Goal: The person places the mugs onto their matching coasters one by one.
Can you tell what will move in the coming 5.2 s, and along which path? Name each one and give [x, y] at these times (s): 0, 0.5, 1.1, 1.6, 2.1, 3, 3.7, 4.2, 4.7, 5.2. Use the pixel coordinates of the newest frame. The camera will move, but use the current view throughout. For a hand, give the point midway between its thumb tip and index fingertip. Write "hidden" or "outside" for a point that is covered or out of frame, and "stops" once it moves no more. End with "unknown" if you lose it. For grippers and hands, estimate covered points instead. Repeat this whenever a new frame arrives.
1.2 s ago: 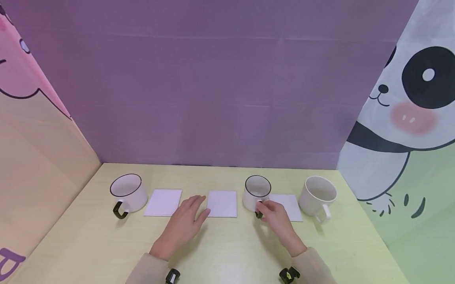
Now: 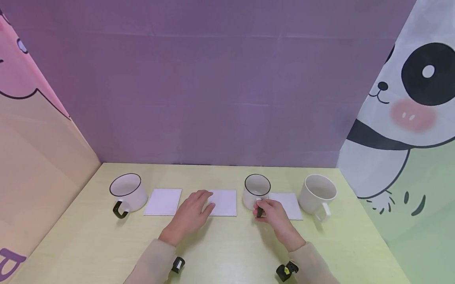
small white mug with black rim and handle: [257, 192] [256, 192] [256, 193] [257, 193] [257, 193] [257, 192] [257, 187] [255, 186] [248, 186] [245, 186]
right hand: [249, 203] [249, 203] [249, 203] [248, 204] [248, 203] [248, 202] [249, 197] [248, 197] [241, 197] [238, 195]

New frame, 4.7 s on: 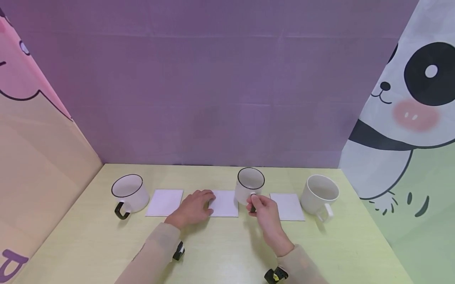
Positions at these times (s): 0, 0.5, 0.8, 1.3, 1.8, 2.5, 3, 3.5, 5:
small white mug with black rim and handle: [250, 187] [247, 186] [243, 186] [239, 186] [235, 187] [232, 187] [228, 188] [226, 188] [224, 192]
right hand: [243, 197] [240, 196] [236, 195] [232, 194] [229, 195] [226, 195] [222, 194] [220, 194] [215, 202]

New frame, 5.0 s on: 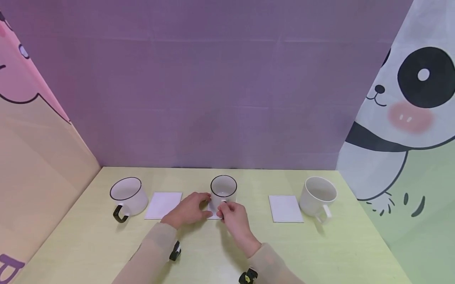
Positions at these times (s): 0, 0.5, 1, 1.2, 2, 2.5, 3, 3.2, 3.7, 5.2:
right hand: [214, 205] [218, 209] [222, 215] [225, 218] [241, 213] [253, 207] [263, 202] [267, 201] [280, 196] [317, 187]

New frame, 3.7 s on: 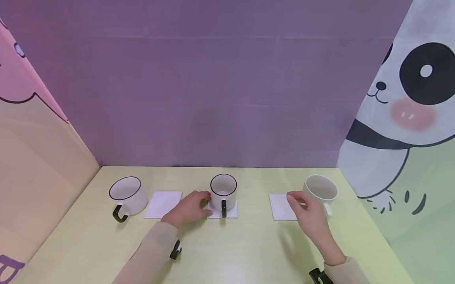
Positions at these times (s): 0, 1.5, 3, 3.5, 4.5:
right hand: [280, 194] [317, 185] [325, 201] [321, 204] [313, 205]

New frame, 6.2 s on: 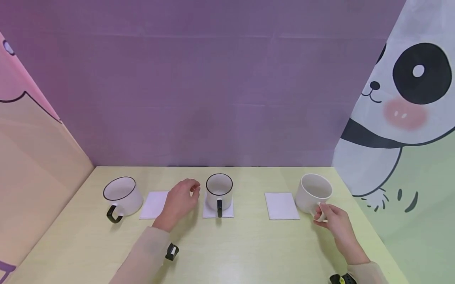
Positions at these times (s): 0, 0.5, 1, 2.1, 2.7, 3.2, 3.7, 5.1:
left hand: [194, 187] [199, 184] [206, 184] [232, 189] [244, 190] [251, 197] [254, 202] [258, 204]

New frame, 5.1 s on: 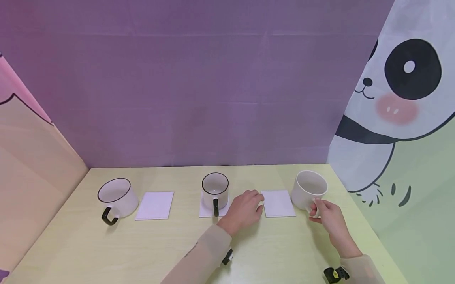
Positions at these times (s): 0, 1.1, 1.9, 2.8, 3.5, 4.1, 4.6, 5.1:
plain white mug: [309, 192] [309, 191] [309, 191] [309, 191] [309, 190] [309, 186] [308, 184] [303, 184]

